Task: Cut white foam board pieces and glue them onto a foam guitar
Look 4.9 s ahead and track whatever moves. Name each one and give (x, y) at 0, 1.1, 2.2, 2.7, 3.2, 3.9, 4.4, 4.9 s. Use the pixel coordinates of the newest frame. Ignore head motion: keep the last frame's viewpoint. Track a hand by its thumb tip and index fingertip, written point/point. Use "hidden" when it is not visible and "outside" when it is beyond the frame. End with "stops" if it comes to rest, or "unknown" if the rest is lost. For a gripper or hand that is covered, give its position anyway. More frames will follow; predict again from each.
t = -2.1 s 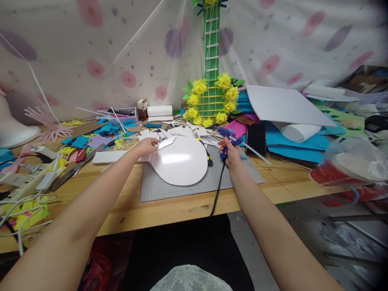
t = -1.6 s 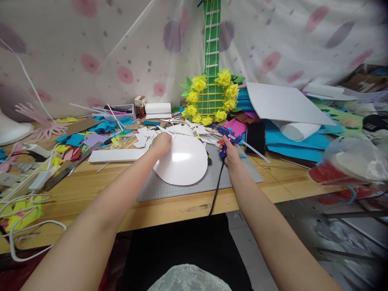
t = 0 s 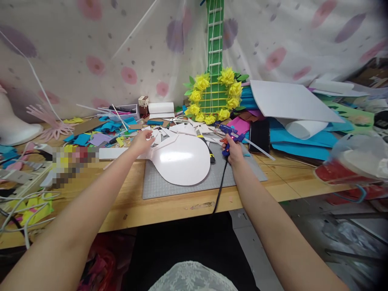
blue hot glue gun: (231, 135) (232, 136) (232, 136) (217, 134) (187, 135) (190, 127) (188, 134) (212, 128)
white foam board piece: hidden hidden (190, 125) (170, 137) (165, 136) (165, 138) (166, 134) (158, 137)
left hand: (154, 138)/(152, 132) (180, 144)/(178, 135) (182, 132)/(188, 123) (167, 136)/(171, 137) (161, 136)/(166, 137) (161, 139)/(167, 139) (161, 137)/(166, 137) (159, 143)/(156, 139)
right hand: (226, 134)/(224, 140) (228, 133)/(226, 140) (228, 133)/(224, 140) (213, 135)/(211, 140) (180, 139)/(187, 146) (184, 129)/(190, 136) (183, 139)/(190, 143) (206, 128)/(208, 136)

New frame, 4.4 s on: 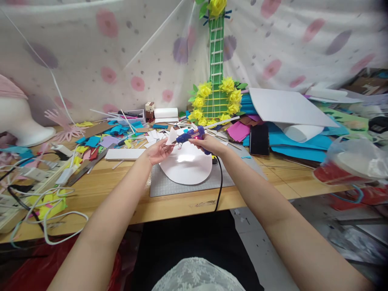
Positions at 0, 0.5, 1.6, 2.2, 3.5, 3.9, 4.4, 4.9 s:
blue hot glue gun: (193, 136) (215, 131) (226, 141) stops
white foam board piece: (172, 137) (165, 138) (197, 141) stops
left hand: (167, 139)/(172, 139) (165, 144)/(163, 140) (186, 143)/(192, 136) (184, 142)/(195, 133) (194, 151)/(195, 142) (194, 152)/(195, 142) (194, 152)/(195, 140) (181, 144)/(178, 133)
right hand: (189, 140)/(195, 145) (209, 131)/(210, 138) (223, 139)/(221, 145) (226, 138)/(222, 145) stops

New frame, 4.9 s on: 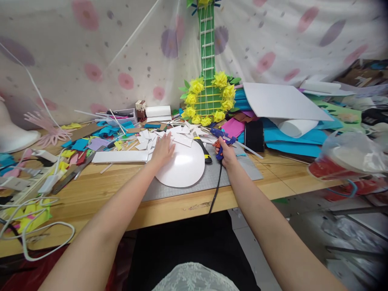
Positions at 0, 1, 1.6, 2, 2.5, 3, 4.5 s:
blue hot glue gun: (222, 139) (212, 136) (184, 141) (180, 141) (180, 141) (180, 140) (212, 131)
short white foam board piece: hidden (145, 133) (159, 143) (158, 143) (158, 144) (158, 144) (157, 148)
left hand: (173, 145)/(171, 133) (149, 137)/(147, 132) (159, 139)/(159, 138) (157, 140)/(157, 139) (156, 141)/(156, 140) (156, 143)/(157, 141) (160, 145)/(160, 144)
right hand: (220, 137)/(217, 143) (207, 138)/(206, 143) (181, 145)/(186, 154) (177, 145)/(183, 152) (177, 145)/(182, 152) (176, 144)/(182, 150) (209, 131)/(207, 137)

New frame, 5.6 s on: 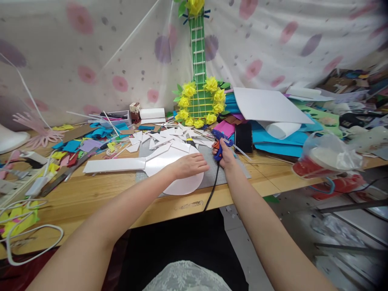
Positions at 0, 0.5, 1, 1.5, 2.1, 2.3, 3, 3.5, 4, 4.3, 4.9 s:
short white foam board piece: (199, 160) (198, 157) (196, 157) (195, 159) (191, 155) (191, 159) (195, 161) (198, 160) (197, 156) stops
left hand: (202, 168)/(206, 170) (194, 167)/(199, 169) (197, 152)/(184, 143) (197, 155)/(191, 144) (190, 153)/(187, 145) (193, 163)/(193, 155) (190, 168)/(197, 169) (189, 169)/(199, 161) (189, 169)/(196, 158) (189, 168)/(195, 156) (191, 168)/(203, 162)

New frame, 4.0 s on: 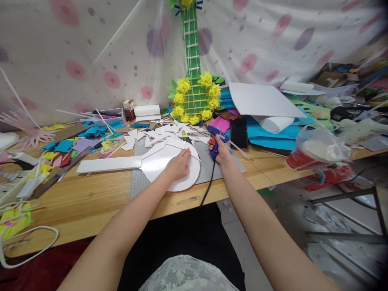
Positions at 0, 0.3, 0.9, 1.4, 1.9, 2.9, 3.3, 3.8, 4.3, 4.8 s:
blue hot glue gun: (217, 137) (217, 137) (217, 138) (216, 137) (212, 134) (207, 136) stops
white foam guitar cutout: (169, 166) (169, 166) (169, 166) (169, 166) (168, 166) (144, 117) (147, 151) (138, 149) stops
black and yellow utility knife: (187, 140) (187, 140) (187, 140) (187, 140) (187, 140) (187, 143) (191, 143) (177, 136) stops
short white foam board piece: (193, 153) (192, 153) (192, 152) (193, 152) (159, 130) stops
left hand: (185, 165)/(192, 154) (185, 164)/(191, 153) (187, 165)/(199, 158) (186, 164)/(198, 154) (134, 160)/(135, 146) (109, 147)/(101, 138) (117, 174)/(118, 160) (171, 140)/(169, 131) (171, 141)/(169, 132) unknown
right hand: (217, 132)/(213, 140) (217, 132)/(212, 140) (216, 132)/(212, 140) (212, 134)/(210, 139) (208, 138)/(212, 139) (186, 149)/(192, 140) (191, 148)/(194, 143) (179, 141)/(176, 130) (177, 137)/(173, 132) (177, 138)/(173, 131)

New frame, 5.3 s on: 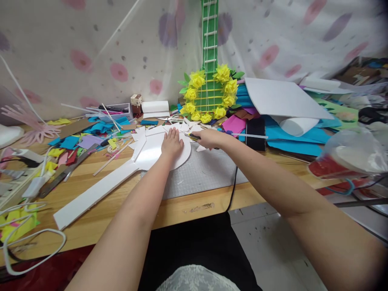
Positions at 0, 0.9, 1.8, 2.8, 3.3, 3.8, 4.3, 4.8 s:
blue hot glue gun: (230, 134) (225, 137) (233, 136) (186, 142) (193, 135) (215, 136) stops
black and yellow utility knife: (196, 137) (205, 154) stops
small white foam board offcut: hidden hidden hidden (162, 148) (162, 148) (159, 139) (162, 137) (174, 137)
left hand: (181, 140)/(178, 130) (172, 139)/(172, 128) unknown
right hand: (199, 142)/(191, 134) (221, 142)/(226, 139) (226, 139)/(228, 137) (183, 144)/(189, 151) (187, 138)/(195, 146) (208, 137)/(206, 144) stops

